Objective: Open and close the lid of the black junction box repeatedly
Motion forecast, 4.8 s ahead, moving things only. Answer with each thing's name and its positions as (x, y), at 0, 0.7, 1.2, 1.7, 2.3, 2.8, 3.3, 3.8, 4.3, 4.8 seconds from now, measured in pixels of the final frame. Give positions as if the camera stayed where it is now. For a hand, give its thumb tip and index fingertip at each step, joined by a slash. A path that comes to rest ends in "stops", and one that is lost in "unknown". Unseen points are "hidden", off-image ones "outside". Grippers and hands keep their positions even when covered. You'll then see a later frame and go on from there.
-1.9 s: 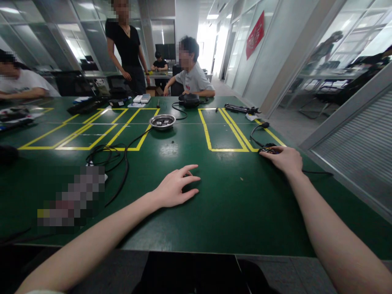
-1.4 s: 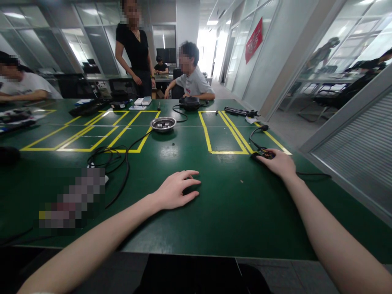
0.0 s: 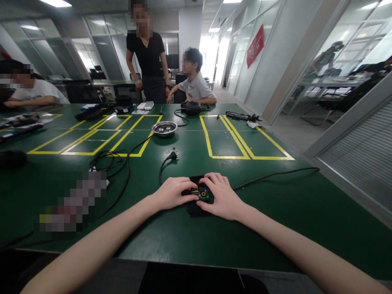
left hand: (198, 198)/(196, 191) (194, 195)/(196, 188) (185, 181)/(185, 183) (183, 178)/(167, 189) (184, 183)/(170, 192) (190, 186)/(179, 196) (190, 184)/(182, 194) (191, 183)/(185, 191) (199, 198)/(195, 177) (198, 207)/(201, 178)
right hand: (198, 202)/(198, 187) (199, 201)/(196, 186) (212, 191)/(215, 193) (216, 186)/(218, 192) (213, 192)/(216, 197) (211, 188)/(218, 196) (212, 191)/(220, 199) (211, 189)/(215, 197) (204, 183)/(202, 176) (207, 190)/(207, 185)

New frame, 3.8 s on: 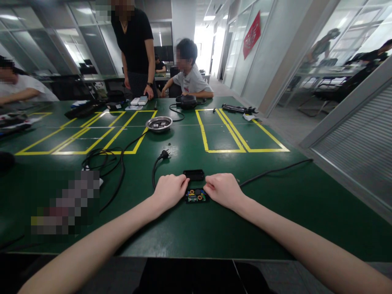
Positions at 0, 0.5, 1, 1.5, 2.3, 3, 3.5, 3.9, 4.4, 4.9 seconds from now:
black junction box with circuit board and power cord: (196, 196) (196, 192) (196, 193) (196, 192) (196, 191) (195, 189) (196, 188) (196, 187) (195, 190) (195, 185)
black junction box lid: (194, 175) (194, 175) (196, 181) (197, 187) (196, 186) (195, 186) (196, 185) (196, 184) (195, 186) (195, 182)
left hand: (187, 179)/(182, 186) (195, 192)/(191, 172) (195, 202)/(196, 173) (194, 200)/(187, 188) (190, 196)/(187, 189) (195, 193)/(193, 184) (195, 192)/(192, 184) (194, 193)/(191, 185) (196, 186)/(190, 196) (195, 189)/(193, 182)
right hand: (207, 183)/(211, 191) (200, 178)/(198, 171) (203, 184)/(203, 179) (205, 197)/(198, 186) (202, 200)/(197, 184) (197, 192)/(195, 184) (198, 195)/(194, 182) (199, 194)/(196, 184) (206, 185)/(193, 182) (198, 189)/(192, 181)

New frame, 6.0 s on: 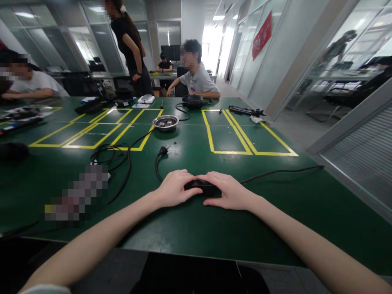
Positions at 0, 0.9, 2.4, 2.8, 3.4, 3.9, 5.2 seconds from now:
black junction box with circuit board and power cord: (205, 189) (273, 143) (270, 154) (272, 151) (240, 173) (203, 197) (201, 185)
black junction box lid: (203, 185) (273, 139) (274, 151) (260, 157) (227, 171) (192, 186) (197, 170)
left hand: (202, 191)/(197, 186) (197, 191)/(201, 186) (196, 193)/(201, 188) (196, 193)/(200, 188) (196, 192)/(199, 189) (197, 192)/(201, 182) (193, 182)/(192, 182)
right hand: (202, 201)/(194, 180) (265, 145)/(275, 138) (277, 151)/(281, 146) (264, 153)/(271, 149) unknown

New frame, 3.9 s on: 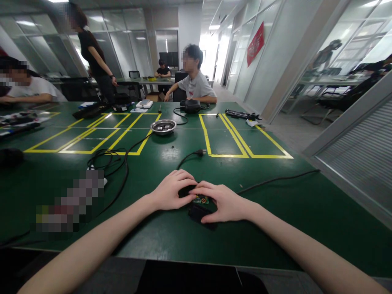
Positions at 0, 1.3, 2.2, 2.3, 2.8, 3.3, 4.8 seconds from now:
black junction box with circuit board and power cord: (202, 202) (199, 189) (198, 186) (198, 186) (200, 191) (200, 199) (199, 197)
black junction box lid: (190, 190) (195, 174) stops
left hand: (195, 196)/(199, 186) (191, 186)/(190, 186) (190, 184)/(190, 184) (190, 184)/(190, 184) (184, 175)/(181, 187) (191, 185)/(179, 194) (190, 183)/(180, 194)
right hand: (202, 221)/(189, 192) (195, 198)/(200, 182) (210, 183)/(210, 185) (210, 184)/(211, 185) (216, 182)/(218, 191) (213, 189)/(219, 197) (210, 190)/(212, 197)

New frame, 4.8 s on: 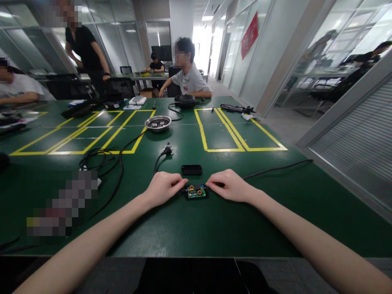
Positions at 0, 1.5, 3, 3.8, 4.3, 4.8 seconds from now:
black junction box with circuit board and power cord: (196, 193) (195, 187) (194, 185) (196, 186) (195, 189) (195, 185)
black junction box lid: (192, 170) (193, 173) (194, 181) stops
left hand: (186, 180)/(177, 190) (191, 195)/(190, 178) (193, 188)/(190, 181) (194, 191)/(194, 180) (194, 182)/(195, 187) (194, 190)/(191, 181)
right hand: (207, 185)/(209, 192) (204, 177)/(201, 177) (198, 190)/(190, 180) (196, 191)/(194, 181) (203, 191)/(193, 185) (198, 188)/(195, 179)

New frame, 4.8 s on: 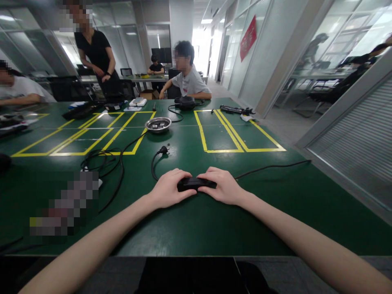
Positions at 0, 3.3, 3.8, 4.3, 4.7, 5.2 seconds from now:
black junction box with circuit board and power cord: (195, 185) hidden (270, 149) (250, 153) (203, 194) (201, 190)
left hand: (194, 190)/(192, 181) (192, 190)/(197, 187) (192, 191)/(196, 189) (192, 190)/(196, 188) (199, 206)/(199, 190) (199, 208)/(203, 182)

